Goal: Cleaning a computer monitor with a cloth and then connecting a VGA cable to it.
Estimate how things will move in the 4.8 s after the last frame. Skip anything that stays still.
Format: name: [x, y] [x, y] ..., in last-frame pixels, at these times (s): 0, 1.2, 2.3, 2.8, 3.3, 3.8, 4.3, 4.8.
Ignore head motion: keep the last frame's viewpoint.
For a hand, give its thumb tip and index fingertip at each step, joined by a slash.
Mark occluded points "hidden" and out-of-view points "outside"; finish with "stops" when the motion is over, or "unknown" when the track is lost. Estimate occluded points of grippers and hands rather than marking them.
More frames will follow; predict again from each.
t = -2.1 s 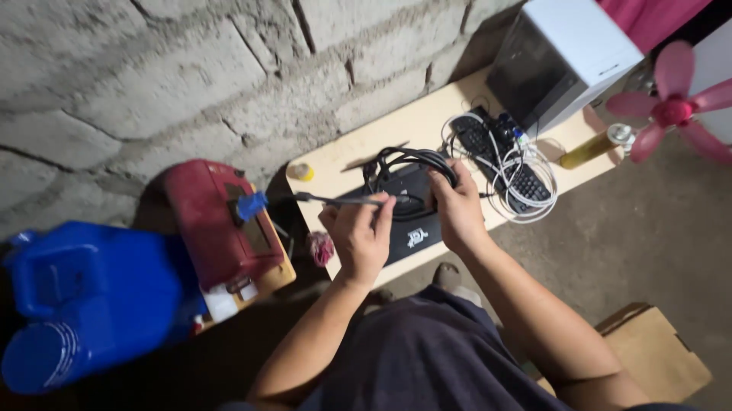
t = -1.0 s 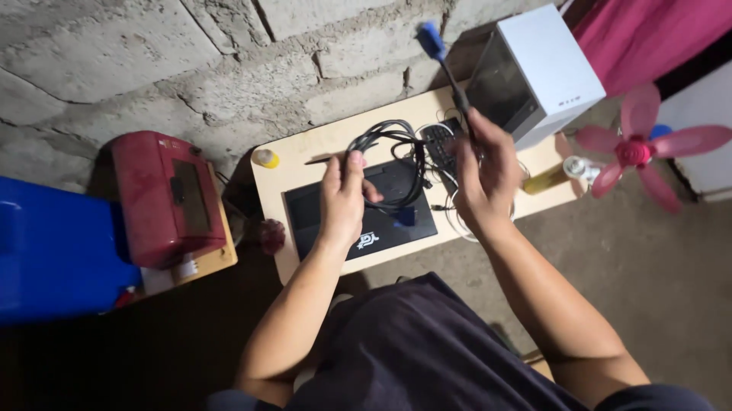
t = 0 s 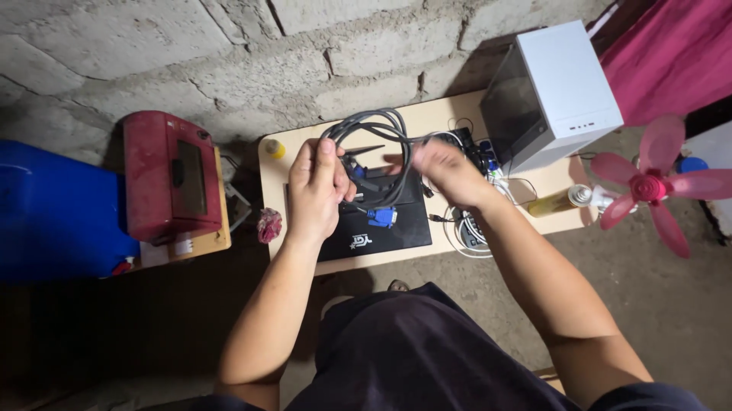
black VGA cable with blue plugs: [369, 154] [363, 143] [382, 144] [408, 145] [416, 143] [374, 135] [371, 112] [356, 100]
left hand: [323, 140]/[338, 153] [324, 137]/[334, 146] [367, 157]/[378, 131] [340, 177]/[336, 171] [287, 213]/[298, 201] [338, 175]/[352, 172] [353, 143]/[338, 124] [336, 100]/[331, 86]
right hand: [419, 152]/[405, 164] [511, 81]/[469, 112] [401, 130]/[373, 144] [434, 122]/[444, 121] [440, 105]/[452, 105] [404, 121]/[387, 105] [427, 92]/[408, 71] [406, 87]/[397, 67]

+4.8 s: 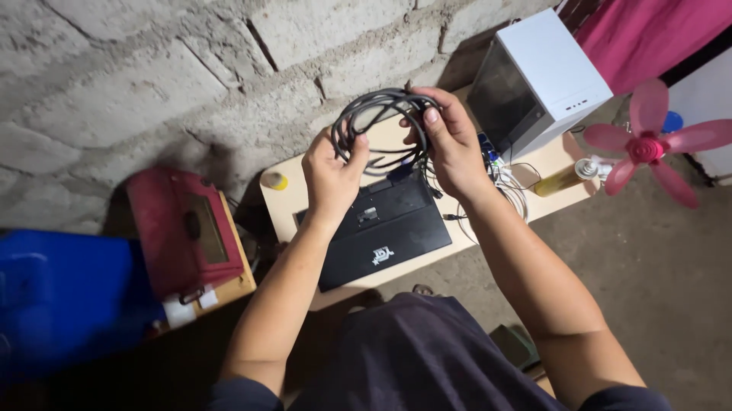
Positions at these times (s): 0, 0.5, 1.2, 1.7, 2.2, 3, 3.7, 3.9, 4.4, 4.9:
black VGA cable with blue plugs: [381, 131] [336, 122] [293, 106] [324, 111] [386, 105] [468, 94] [496, 82] [525, 85] [509, 88] [499, 101]
left hand: [360, 134]/[353, 122] [299, 108]/[310, 108] [216, 73]/[234, 79] [257, 74]/[274, 55] [329, 76]/[357, 74] [424, 80]/[434, 77] [471, 97]/[451, 84] [485, 95]/[478, 81] [500, 82]/[492, 78] [395, 74]/[386, 75]
right hand: [430, 111]/[416, 92] [422, 123]/[406, 125] [685, 41]/[663, 88] [485, 119]/[473, 136] [521, 135]/[516, 134] [531, 107]/[513, 96] [518, 98]/[513, 92] [530, 96]/[523, 91] [512, 119]/[506, 121] [581, 80]/[566, 74]

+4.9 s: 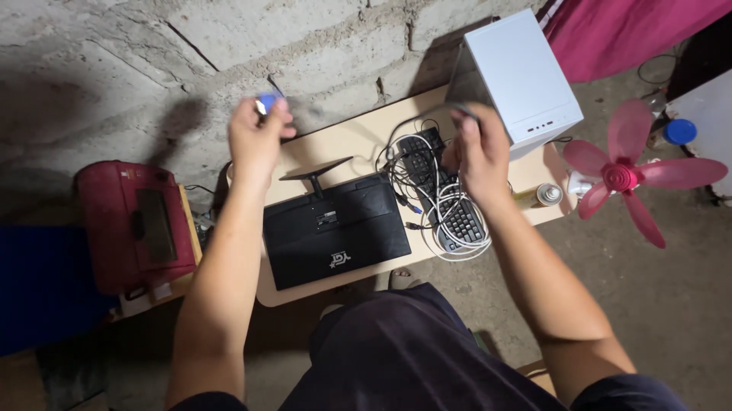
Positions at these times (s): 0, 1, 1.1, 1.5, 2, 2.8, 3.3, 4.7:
black VGA cable with blue plugs: [387, 137] [421, 157] [408, 154] [329, 176] [261, 174] [253, 178] [243, 174] [351, 182]
pink floral cloth: [244, 253] [244, 253] [244, 253] [244, 253] [231, 253] [209, 252] [227, 251] [303, 233]
left hand: [281, 100]/[277, 98] [403, 202]/[402, 198] [382, 190]/[384, 188] [316, 193]/[323, 180] [200, 233]/[202, 233] [214, 255]/[212, 252] [219, 249]/[216, 246] [273, 219]/[282, 214]
right hand: [462, 125]/[452, 116] [472, 29]/[468, 61] [486, 31]/[475, 62] [363, 153]/[345, 144] [256, 181]/[250, 184] [249, 182]/[242, 185] [246, 189]/[239, 189] [364, 208]/[362, 210]

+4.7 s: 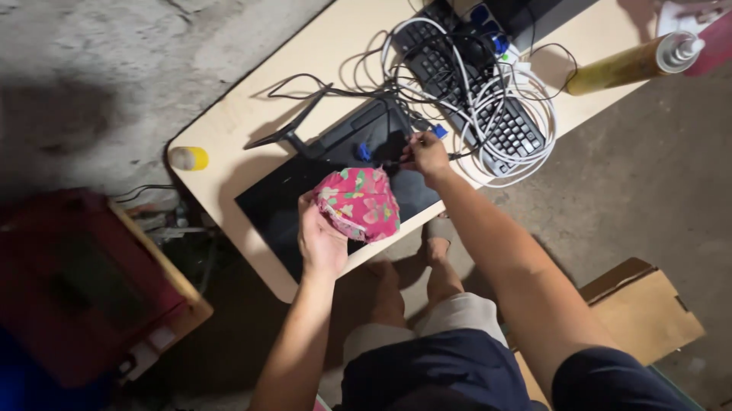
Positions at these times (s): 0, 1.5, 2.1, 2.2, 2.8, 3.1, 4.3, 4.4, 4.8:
black VGA cable with blue plugs: [383, 105] [365, 98] [365, 98] [365, 98] [365, 98] [365, 98] [365, 98] [365, 98] [374, 103]
pink floral cloth: [358, 204] [616, 59] [611, 60] [612, 57] [615, 59] [619, 61] [525, 125] [516, 138] [462, 163]
yellow spray can: [633, 65] [642, 82] [594, 175] [596, 171] [615, 166] [654, 64] [653, 29] stops
left hand: [314, 203]/[323, 190] [553, 49]/[567, 37] [554, 49]/[569, 37] [556, 49]/[572, 37] [558, 50]/[572, 37] [567, 51]/[575, 42] [432, 122]/[432, 106] [393, 148]/[395, 126] [378, 165]/[370, 155]
right hand: [410, 137]/[407, 140] [702, 55]/outside [667, 118]/[697, 67] [674, 114]/[704, 65] [689, 118]/[718, 63] [693, 47]/outside [536, 91]/[484, 106] [521, 109]/[477, 128] [492, 136]/[441, 145]

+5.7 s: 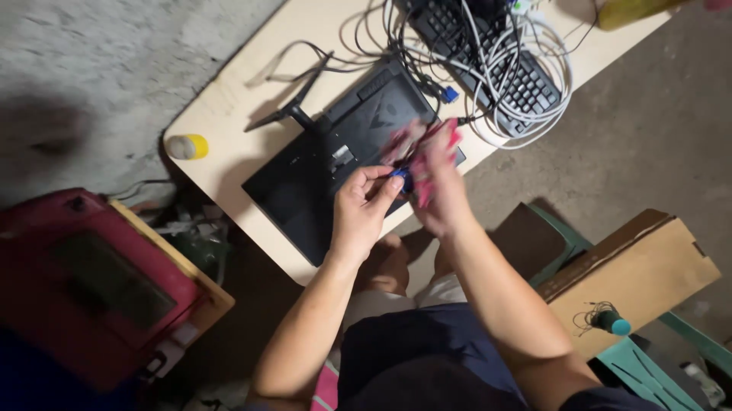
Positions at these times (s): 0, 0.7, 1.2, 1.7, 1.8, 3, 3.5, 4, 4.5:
black VGA cable with blue plugs: [395, 86] [340, 94] [354, 76] [351, 60] [352, 38] [353, 61] [360, 60] [439, 122] [346, 104]
pink floral cloth: [421, 154] [356, 277] [413, 303] [515, 165] [557, 246] [486, 258] [482, 175] outside [518, 337]
left hand: [397, 182]/[392, 173] [308, 275]/[302, 262] [332, 327]/[330, 299] [354, 340]/[357, 303] [374, 361]/[365, 324] [366, 318]/[373, 271] [474, 410]/[463, 384] [414, 403]/[399, 369] outside
right hand: [446, 133]/[418, 125] [381, 255]/[322, 223] [425, 288]/[367, 260] [490, 177]/[417, 169] [708, 220]/[470, 165] [593, 166]/[428, 203] [522, 45]/[474, 169] unknown

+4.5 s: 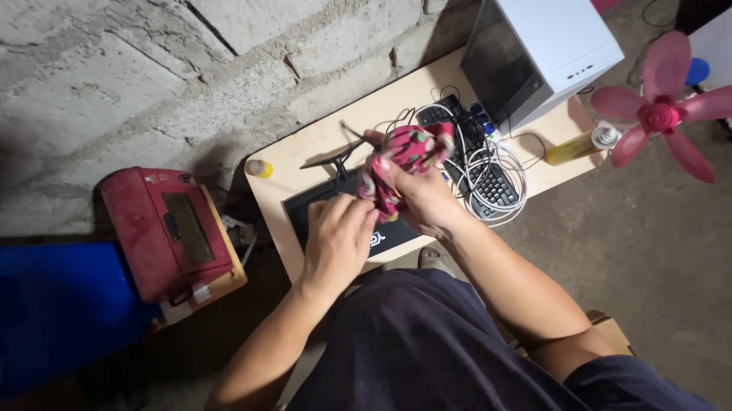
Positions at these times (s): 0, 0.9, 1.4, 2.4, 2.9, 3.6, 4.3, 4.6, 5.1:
black VGA cable with blue plugs: [368, 148] [388, 114] [408, 176] [400, 183] [407, 176] [408, 173] [414, 170] [393, 178] [412, 164]
pink floral cloth: [403, 162] [406, 155] [448, 127] [443, 129] [495, 99] [497, 90] [498, 96] [460, 115] [500, 78]
left hand: [377, 212]/[373, 206] [383, 207]/[382, 198] [345, 239]/[342, 233] [394, 178]/[397, 178] [367, 213]/[360, 216] [366, 220]/[363, 216] [358, 214]/[357, 215] [368, 192]/[372, 195] [370, 198]/[365, 198]
right hand: [386, 160]/[373, 129] [400, 136]/[379, 140] [455, 93]/[437, 107] [439, 104]/[422, 112] [513, 61]/[486, 74] [499, 62]/[479, 70] [515, 58]/[491, 67] [454, 92]/[431, 102] [531, 42]/[500, 45]

